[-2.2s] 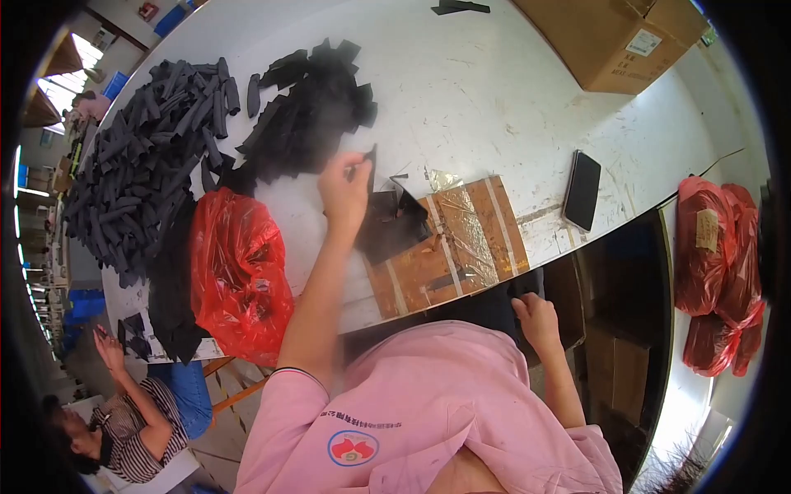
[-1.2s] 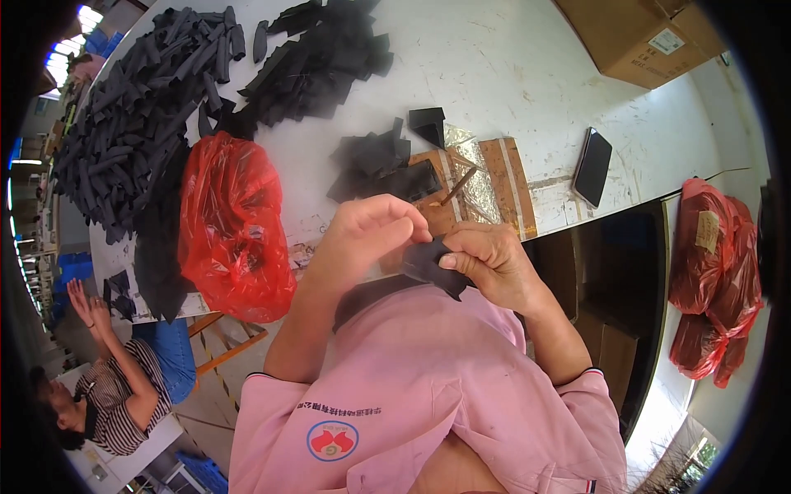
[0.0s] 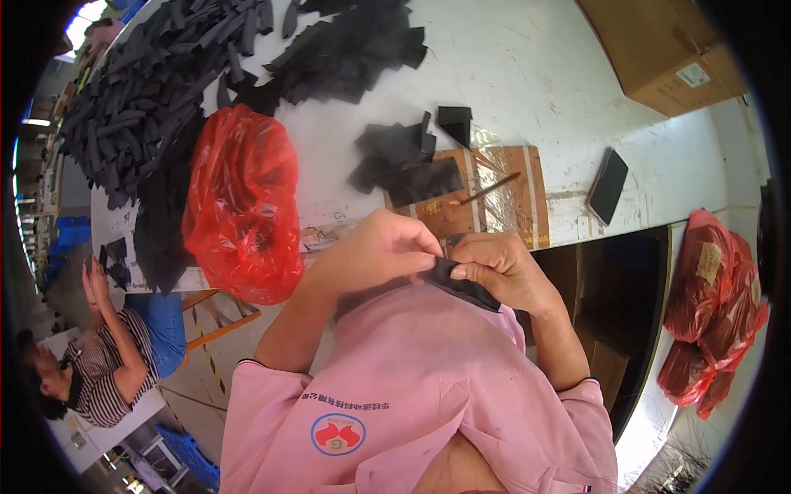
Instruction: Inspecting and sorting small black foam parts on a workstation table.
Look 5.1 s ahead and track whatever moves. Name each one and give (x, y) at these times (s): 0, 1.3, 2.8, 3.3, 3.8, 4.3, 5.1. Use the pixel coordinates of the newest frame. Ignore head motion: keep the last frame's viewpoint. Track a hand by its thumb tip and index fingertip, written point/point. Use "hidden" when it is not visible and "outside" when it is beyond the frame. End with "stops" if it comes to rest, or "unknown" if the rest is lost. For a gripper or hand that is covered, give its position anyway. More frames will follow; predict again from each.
black fabric sleeve piece: (460, 283) (380, 249) (384, 234) (455, 290) (528, 145) (532, 129) (519, 150)
left hand: (434, 262)/(439, 261) (369, 253)/(362, 245) (373, 235)/(366, 232) (454, 337)/(461, 313) (511, 157)/(514, 130) (518, 122)/(522, 108) (494, 148)/(479, 128)
right hand: (454, 277)/(454, 270) (386, 236)/(386, 226) (393, 221)/(397, 225) (437, 208)/(434, 204) (528, 150)/(535, 133) (528, 149)/(522, 142) (503, 157)/(497, 156)

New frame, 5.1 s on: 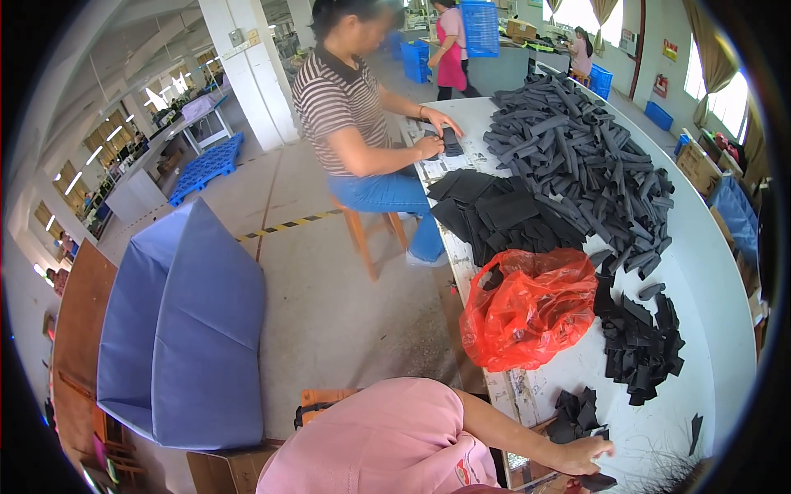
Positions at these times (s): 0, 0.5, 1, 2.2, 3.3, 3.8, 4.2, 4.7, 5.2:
black fabric sleeve piece: (597, 480) (599, 483) (583, 482) (594, 468) outside hidden hidden hidden hidden
black fabric sleeve piece: (600, 441) (600, 441) (600, 441) (600, 441) (585, 452) (557, 462) (548, 477) (543, 493) (536, 487)
left hand: (598, 466)/(609, 452) (601, 477)/(600, 476) (582, 487)/(589, 483) (609, 452)/(609, 457) (600, 439)/(605, 437) (566, 457)/(583, 452) (573, 455)/(569, 461) (545, 476)/(564, 475) (553, 470)/(562, 469)
right hand: (589, 474)/(586, 470) (588, 486)/(606, 476) (567, 478)/(561, 481) (574, 477)/(572, 488) outside outside (542, 483)/(541, 482) outside (547, 485)/(543, 488)

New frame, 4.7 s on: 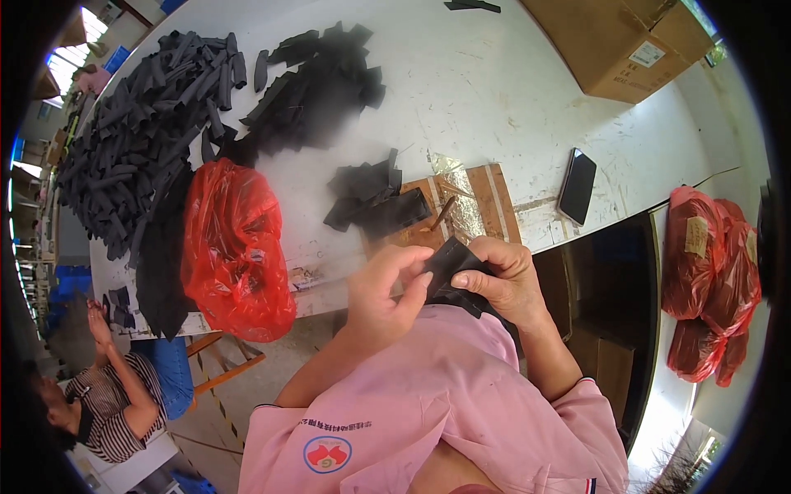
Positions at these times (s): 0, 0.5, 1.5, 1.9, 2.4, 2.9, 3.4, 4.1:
black fabric sleeve piece: (455, 273) (445, 276) (436, 239) (427, 246) (421, 249) (424, 235) (443, 243) (432, 206)
left hand: (423, 278)/(428, 253) (420, 263)/(425, 243) (433, 244)/(428, 243) (420, 251)/(423, 248) (410, 254)/(404, 241) (404, 248)/(404, 235) (434, 249)/(440, 236) (409, 192)/(428, 176)
right hand: (454, 281)/(459, 277) (442, 270)/(447, 273) (449, 255)/(454, 247) (427, 278)/(439, 258) (434, 251)/(435, 244) (433, 247)/(434, 259) (453, 242)/(459, 245) (445, 183)/(446, 206)

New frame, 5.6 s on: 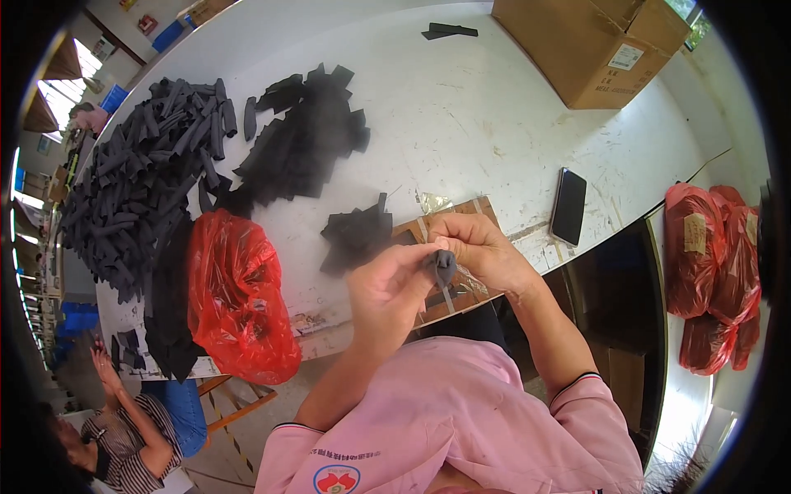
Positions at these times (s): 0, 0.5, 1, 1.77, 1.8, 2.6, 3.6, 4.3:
black fabric sleeve piece: (442, 266) (437, 250) (425, 254) (435, 260) (435, 259) (437, 258) (439, 253) (568, 272)
left hand: (433, 266)/(439, 248) (425, 259)/(426, 251) (410, 250)/(410, 251) (439, 270)/(440, 251) (439, 268)/(439, 251) (452, 268)/(446, 258) (456, 263)/(449, 247) (398, 239)/(391, 225)
right hand: (435, 239)/(438, 256) (435, 236)/(439, 254) (424, 273)/(449, 264) (431, 280)/(446, 270) (430, 279)/(445, 269) (436, 277)/(436, 265) (431, 275)/(443, 263) (547, 279)/(543, 303)

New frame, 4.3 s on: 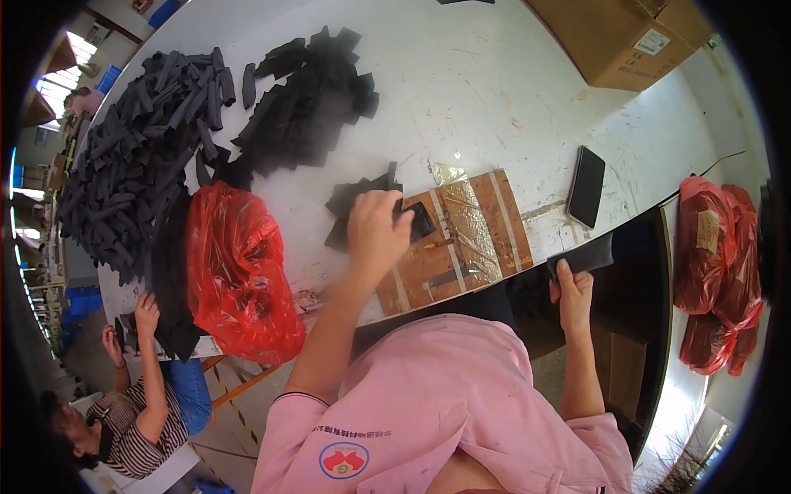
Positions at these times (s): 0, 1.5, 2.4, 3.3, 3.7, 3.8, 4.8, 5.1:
black fabric sleeve piece: (414, 222) (436, 270) (434, 270) (410, 284) (405, 283) (405, 281) (431, 298) (439, 265)
left hand: (407, 214)/(400, 200) (415, 321)/(409, 306) (399, 303)/(402, 297) (406, 299)/(394, 279) (395, 286)/(395, 273) (394, 284)/(390, 270) (414, 295)/(401, 268) (405, 273)/(454, 209)
right hand: (561, 263)/(554, 288) (420, 276)/(422, 275) (414, 276)/(412, 288) (426, 293)/(428, 282) (418, 289)/(419, 303) (414, 288)/(416, 303) (442, 293)/(448, 297) (462, 226)/(463, 250)

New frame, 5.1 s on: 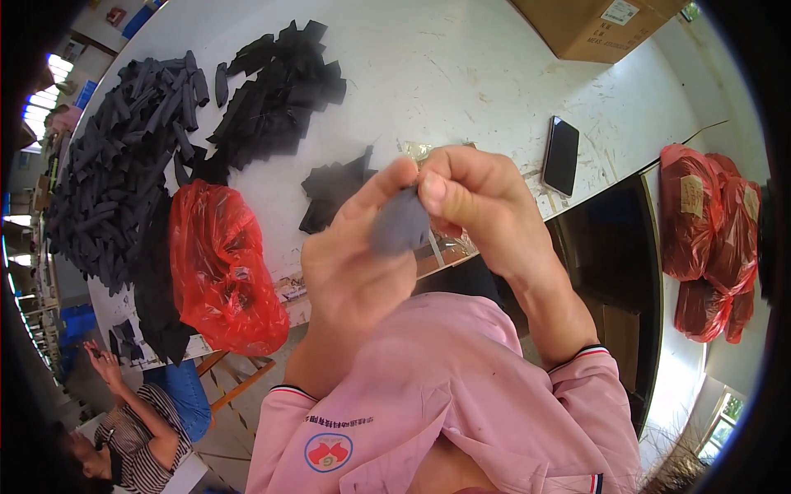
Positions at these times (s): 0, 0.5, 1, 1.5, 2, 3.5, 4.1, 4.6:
black fabric sleeve piece: (400, 222) (411, 210) (416, 207) (395, 203) (415, 210) (404, 212) (400, 201) (551, 237)
left hand: (365, 231)/(412, 166) (395, 201)/(386, 163) (390, 201)/(394, 189) (360, 216)/(349, 198) (426, 211)/(418, 206) (382, 214)/(371, 212) (363, 179)/(364, 167) (374, 173)/(357, 170)
right hand: (420, 181)/(426, 208) (416, 189)/(417, 205) (400, 264)/(418, 202) (427, 221)/(421, 205) (412, 224)/(429, 218) (415, 220)/(434, 212) (412, 215)/(438, 213) (542, 252)/(539, 270)

